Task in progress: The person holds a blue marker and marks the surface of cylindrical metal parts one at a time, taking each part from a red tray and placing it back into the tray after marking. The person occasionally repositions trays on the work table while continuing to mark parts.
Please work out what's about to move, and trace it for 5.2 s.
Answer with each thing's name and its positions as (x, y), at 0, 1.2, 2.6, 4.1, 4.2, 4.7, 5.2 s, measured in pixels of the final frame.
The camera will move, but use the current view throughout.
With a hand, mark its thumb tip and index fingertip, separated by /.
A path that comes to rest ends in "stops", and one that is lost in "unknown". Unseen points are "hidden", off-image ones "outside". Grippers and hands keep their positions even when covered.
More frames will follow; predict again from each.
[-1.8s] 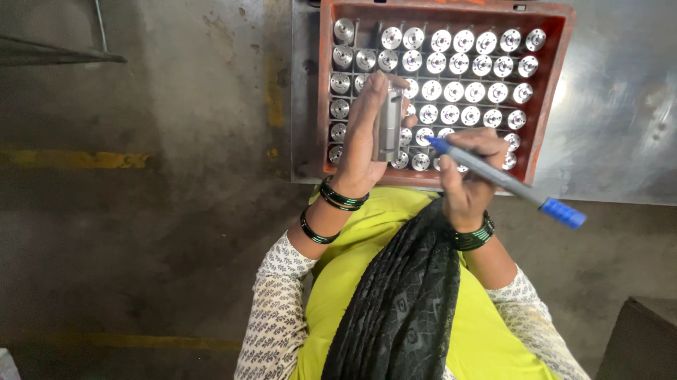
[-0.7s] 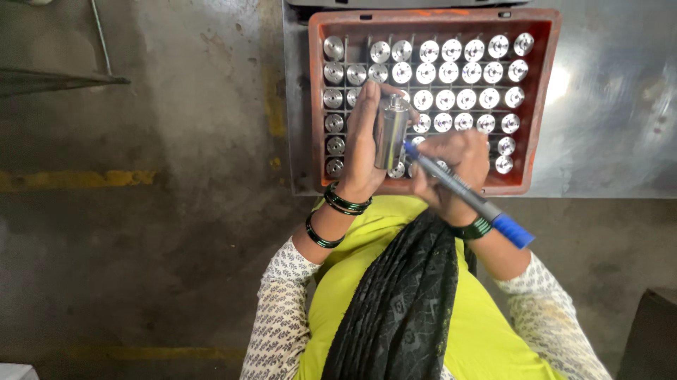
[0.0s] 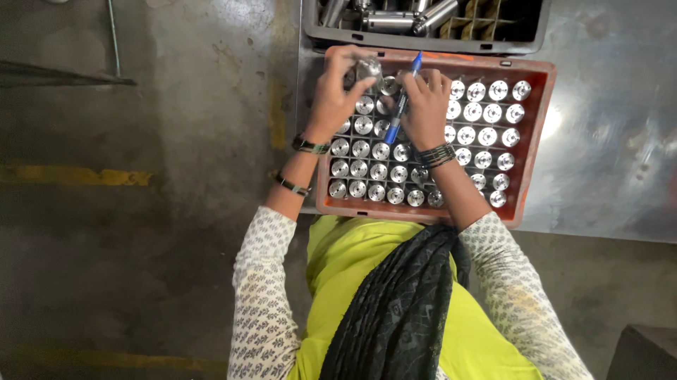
blue marker: (403, 98) (508, 104) (472, 237) (467, 181) (487, 202) (539, 205) (500, 230)
cylindrical metal part: (389, 85) (438, 80) (414, 154) (389, 78) stops
cylindrical metal part: (409, 88) (409, 88) (409, 88) (398, 125) (396, 131) (415, 138) (415, 155)
left hand: (373, 76)/(362, 52) (378, 81)/(384, 68) (413, 121)/(423, 118) (376, 95)/(406, 97) (379, 98)/(413, 102) (397, 110)/(425, 107) (413, 124)/(432, 116)
right hand: (386, 94)/(401, 76) (472, 84)/(496, 86) (432, 187)/(446, 180) (416, 166)/(466, 148) (441, 189)/(478, 170) (472, 179)/(487, 167) (441, 187)/(456, 180)

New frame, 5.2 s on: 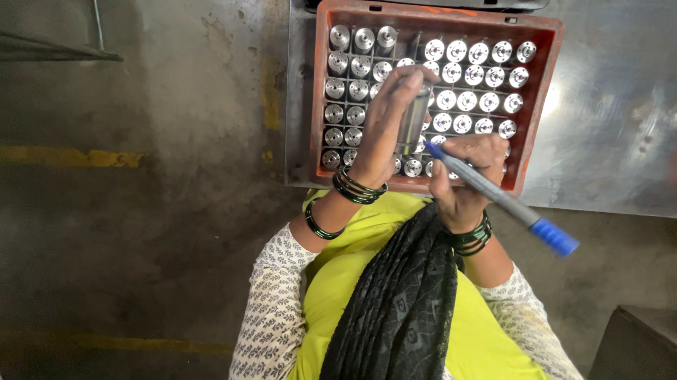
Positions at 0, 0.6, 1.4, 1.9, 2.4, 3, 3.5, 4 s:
blue marker: (500, 197) (488, 199) (574, 180) (548, 143) (433, 69) (472, 119) (518, 196) (511, 204)
cylindrical metal part: (414, 116) (418, 123) (431, 107) (429, 62) (406, 50) (409, 39) stops
cylindrical metal part: (435, 50) (435, 50) (435, 50) (435, 50) (426, 53) (421, 75) (421, 119) (417, 124)
left hand: (412, 85)/(432, 78) (413, 86)/(426, 89) (411, 79)/(444, 78) (439, 77)/(429, 52) (404, 63)/(410, 42) (385, 50)/(416, 52) (418, 79)/(435, 82) (401, 87)/(424, 90)
right hand: (440, 156)/(455, 146) (432, 152)/(446, 142) (525, 132)/(549, 128) (507, 107)/(526, 101) (424, 58)/(435, 42) (435, 91)/(470, 86) (472, 158)/(497, 144) (449, 167)/(472, 160)

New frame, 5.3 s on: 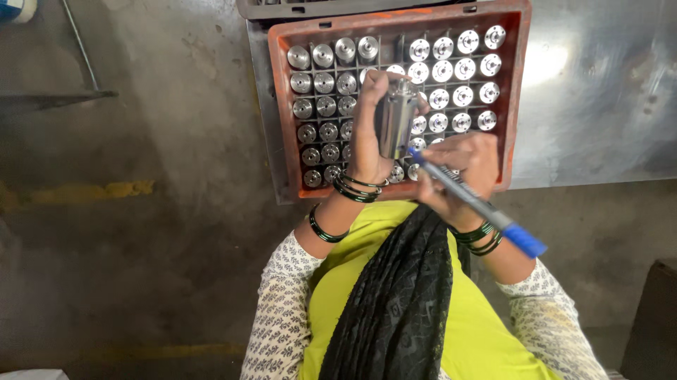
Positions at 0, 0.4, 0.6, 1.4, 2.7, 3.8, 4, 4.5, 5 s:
blue marker: (476, 203) (468, 78) (439, 65) (504, 178) (474, 214) (496, 81) (459, 60) (506, 70) (495, 188)
cylindrical metal part: (397, 120) (408, 69) (394, 58) (392, 44) stops
cylindrical metal part: (420, 50) (420, 50) (418, 50) (404, 130) (413, 131) (421, 50) (425, 51) (418, 42) (418, 42)
cylindrical metal part: (443, 47) (443, 47) (443, 47) (443, 47) (443, 47) (443, 47) (446, 46) (454, 48) (421, 126)
left hand: (380, 85)/(398, 85) (401, 71)/(417, 53) (398, 57)/(407, 37) (390, 91)/(417, 93) (392, 89)/(418, 95) (419, 60)/(445, 40) (415, 53)/(435, 31) (396, 64)/(414, 63) (404, 86)/(433, 89)
right hand: (423, 156)/(437, 147) (441, 50)/(457, 36) (416, 57)/(433, 36) (474, 157)/(501, 129) (431, 168)/(445, 161) (469, 57)/(477, 48) (454, 46)/(455, 32) (438, 68)/(488, 42) (461, 154)/(493, 134)

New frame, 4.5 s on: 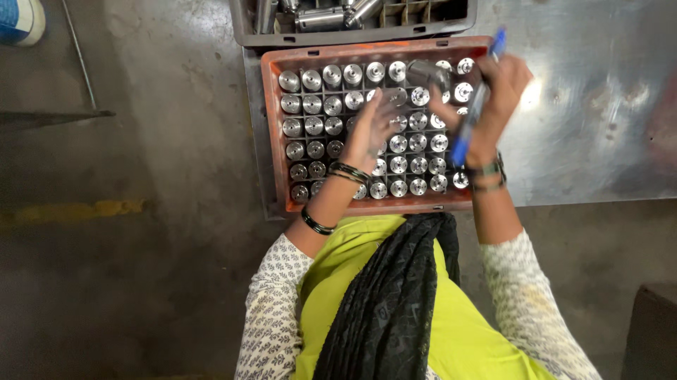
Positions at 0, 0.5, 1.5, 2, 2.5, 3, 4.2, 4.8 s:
blue marker: (478, 97) (471, 204) (482, 228) (474, 229) (510, 175) (448, 93) (504, 208) (501, 217)
cylindrical metal part: (427, 75) (398, 143) (404, 165) (404, 154) (416, 91) (409, 78) (412, 84) (412, 84)
cylindrical metal part: (442, 71) (442, 71) (442, 71) (442, 71) (442, 71) (433, 77) (419, 136) (438, 146)
left hand: (381, 91)/(398, 90) (386, 109)/(412, 112) (401, 128)/(424, 124) (393, 113)/(414, 115) (421, 99)/(412, 84) (409, 79)/(422, 68) (414, 107)/(427, 103) (431, 109)/(443, 111)
right hand: (417, 94)/(461, 73) (439, 171)/(467, 153) (429, 182)/(438, 174) (426, 186)/(438, 178) (472, 140)/(492, 127) (433, 82)/(447, 68) (449, 167)/(466, 156) (450, 173)/(460, 162)

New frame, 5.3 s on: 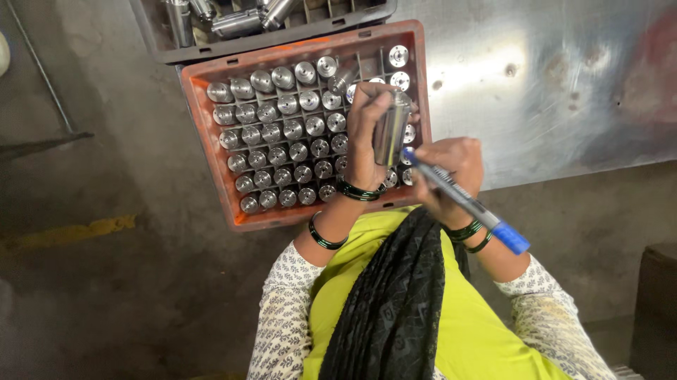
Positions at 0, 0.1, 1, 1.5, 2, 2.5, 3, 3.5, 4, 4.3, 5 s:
blue marker: (464, 201) (485, 169) (421, 57) (482, 141) (530, 161) (479, 195) (493, 176) (539, 139) (533, 137) (525, 131) (486, 190)
cylindrical metal part: (341, 81) (341, 81) (342, 72) (349, 64) stops
cylindrical metal part: (391, 130) (390, 115) (372, 61) stops
cylindrical metal part: (398, 56) (398, 56) (403, 53) (381, 119) (393, 120) (398, 128) (395, 128) (401, 56) stops
cylindrical metal part: (400, 81) (400, 81) (400, 81) (400, 81) (400, 81) (400, 81) (400, 81) (400, 81) (400, 81) (396, 73) (385, 138)
left hand: (384, 99)/(391, 92) (399, 93)/(389, 77) (349, 94)/(346, 68) (357, 86)/(387, 87) (406, 87)/(393, 81) (402, 91)/(403, 87) (370, 82)/(407, 88) (408, 67)/(397, 40) (401, 98)/(392, 60) (399, 77)/(393, 42) (378, 104)/(391, 96)
right hand: (417, 157)/(428, 148) (438, 127)/(458, 113) (395, 68)/(415, 36) (434, 131)/(466, 104) (453, 140)/(476, 122) (423, 153)/(434, 142) (424, 142)/(436, 137) (488, 102)/(514, 93) (491, 105)/(514, 95) (482, 103)/(503, 89) (419, 154)/(431, 144)

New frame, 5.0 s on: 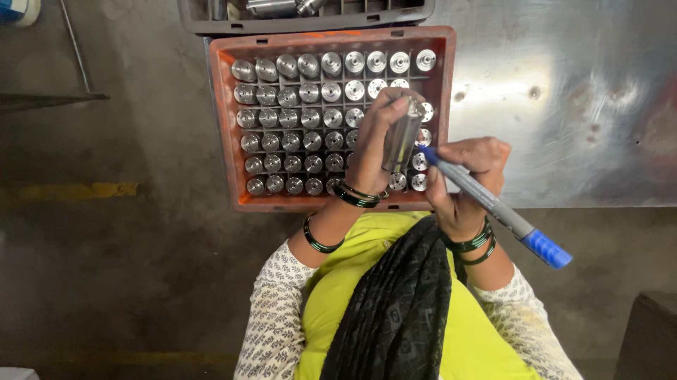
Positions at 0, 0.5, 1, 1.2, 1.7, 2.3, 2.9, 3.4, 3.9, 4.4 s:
blue marker: (494, 207) (464, 216) (463, 220) (535, 203) (552, 183) (550, 168) (487, 193) (468, 195) (453, 207) (534, 179)
cylindrical metal part: (403, 137) (401, 139) (402, 137) (422, 89) stops
cylindrical metal part: (400, 84) (400, 84) (400, 84) (400, 84) (400, 84) (394, 74) (401, 128) (395, 134) (397, 129) (388, 92)
left hand: (399, 105)/(413, 100) (385, 104)/(403, 107) (381, 104)/(396, 108) (420, 101)/(403, 75) (398, 98)/(390, 67) (369, 79)/(359, 56) (395, 96)/(410, 95) (371, 90)/(403, 101) (377, 92)/(400, 94) (392, 104)/(382, 78)
right hand: (432, 162)/(446, 153) (416, 171)/(427, 163) (413, 179)/(430, 171) (473, 160)/(493, 152) (504, 144)/(517, 141) (493, 145)/(505, 139) (425, 153)/(444, 145) (412, 157)/(426, 149) (411, 160)/(424, 157) (476, 143)/(497, 140)

